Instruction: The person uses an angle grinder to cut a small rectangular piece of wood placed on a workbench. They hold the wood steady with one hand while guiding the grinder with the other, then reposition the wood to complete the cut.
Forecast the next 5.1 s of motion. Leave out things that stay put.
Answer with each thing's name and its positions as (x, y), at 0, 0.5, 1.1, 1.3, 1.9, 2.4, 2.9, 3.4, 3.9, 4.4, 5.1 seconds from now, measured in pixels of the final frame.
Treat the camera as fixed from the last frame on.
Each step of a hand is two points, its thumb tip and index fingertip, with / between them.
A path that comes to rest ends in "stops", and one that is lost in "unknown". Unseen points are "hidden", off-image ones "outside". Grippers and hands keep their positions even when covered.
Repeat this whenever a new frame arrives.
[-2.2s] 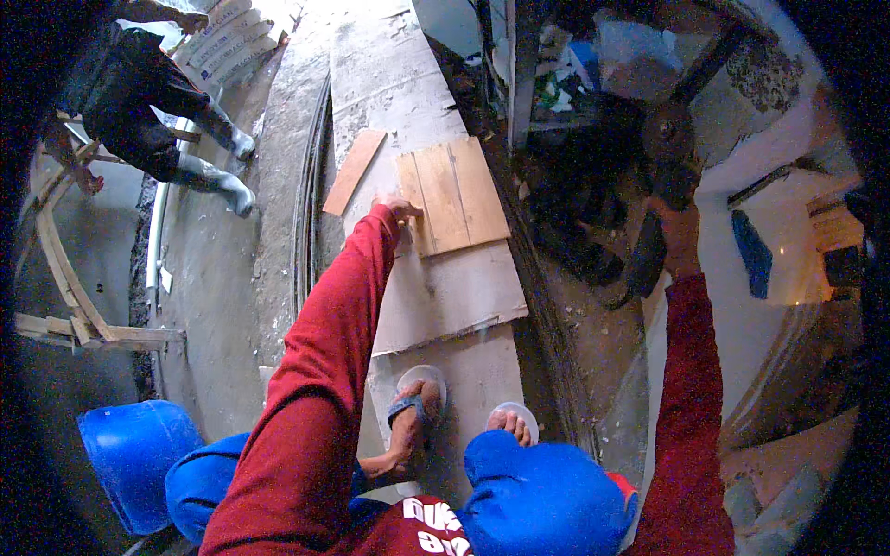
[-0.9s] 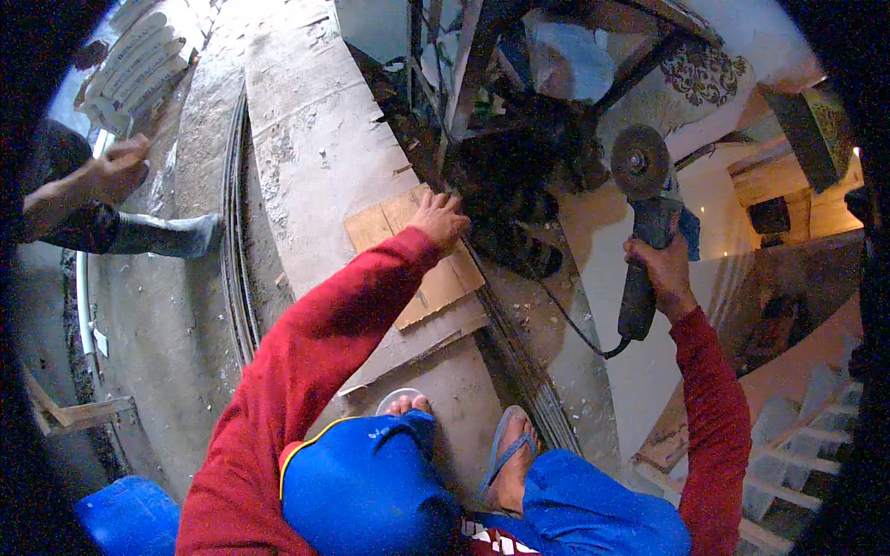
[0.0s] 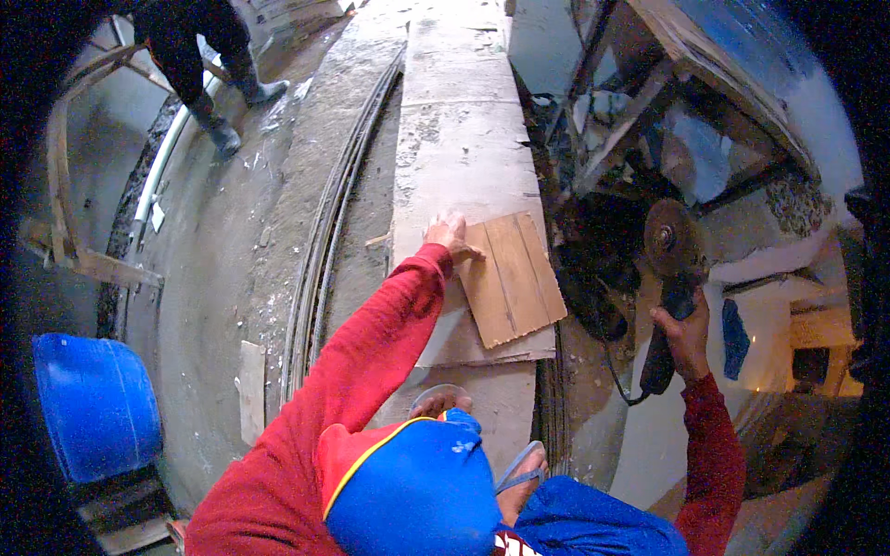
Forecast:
angle grinder: (674, 289) (664, 274) (626, 286) (615, 285) (596, 277) (596, 270) (605, 274) (607, 276) (604, 273) stops
rectangular wood piece with marked lines: (509, 278) (454, 280) (516, 291) (520, 291) (533, 289) (530, 287) (532, 288) (535, 279) stops
left hand: (481, 259)/(458, 224) (400, 267)/(403, 258) (486, 250)/(484, 239) (495, 249)/(489, 228) (512, 269)/(504, 225) (510, 328)/(493, 262) (506, 349)/(503, 284) (511, 333)/(509, 276) stops
right hand: (655, 309)/(675, 283) (645, 300)/(663, 267) (614, 314)/(637, 277) (604, 313)/(625, 281) (584, 299)/(605, 274) stops

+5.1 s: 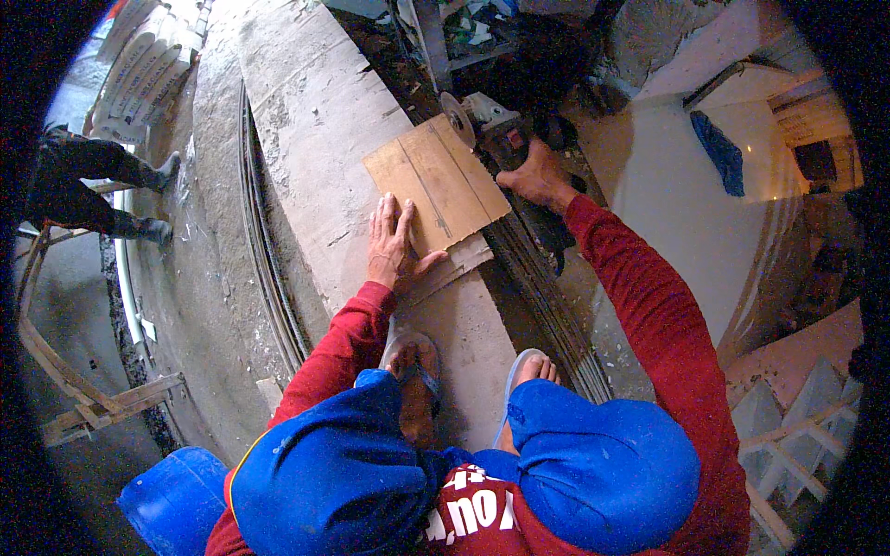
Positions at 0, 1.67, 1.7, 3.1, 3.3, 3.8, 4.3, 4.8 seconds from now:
angle grinder: (503, 140) (469, 130) (469, 130) (474, 121) (475, 115) (479, 120) (480, 122) (480, 132)
right hand: (499, 177)/(519, 147) (466, 162)/(485, 135) (466, 162)/(484, 134) (465, 151)/(484, 124) (470, 145)/(484, 116) (473, 152)/(495, 122) (475, 153)/(496, 121) (480, 162)/(502, 121)

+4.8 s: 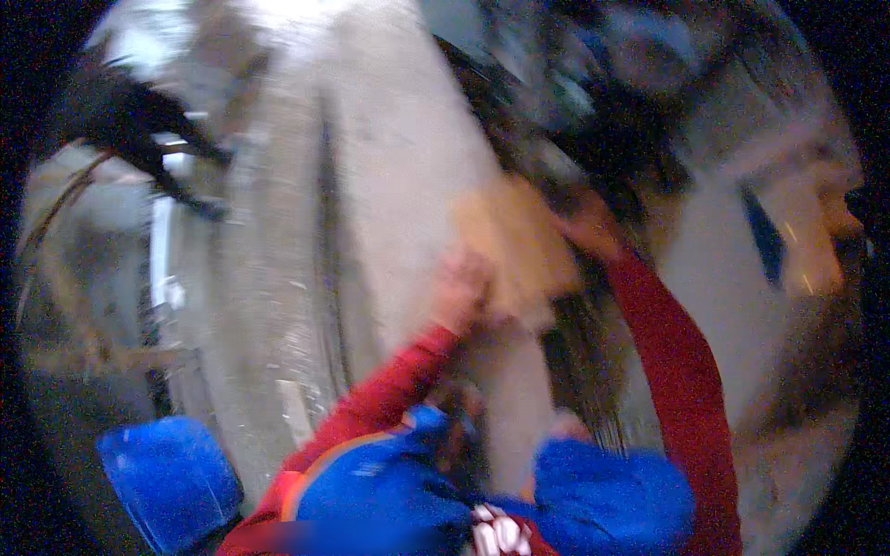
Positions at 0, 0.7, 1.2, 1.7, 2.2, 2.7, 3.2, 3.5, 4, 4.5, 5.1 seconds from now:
angle grinder: (559, 195) (573, 213) (561, 194) (558, 191) stops
rectangular wood piece with marked lines: (515, 247) (525, 263) (512, 243) stops
right hand: (555, 225)/(581, 187) (564, 248)/(585, 213) (553, 226)/(574, 198) (555, 226)/(574, 201) (550, 222)/(571, 197) (550, 222)/(570, 197) (549, 224)/(568, 197) (551, 223)/(569, 197) (547, 219)/(568, 193) stops

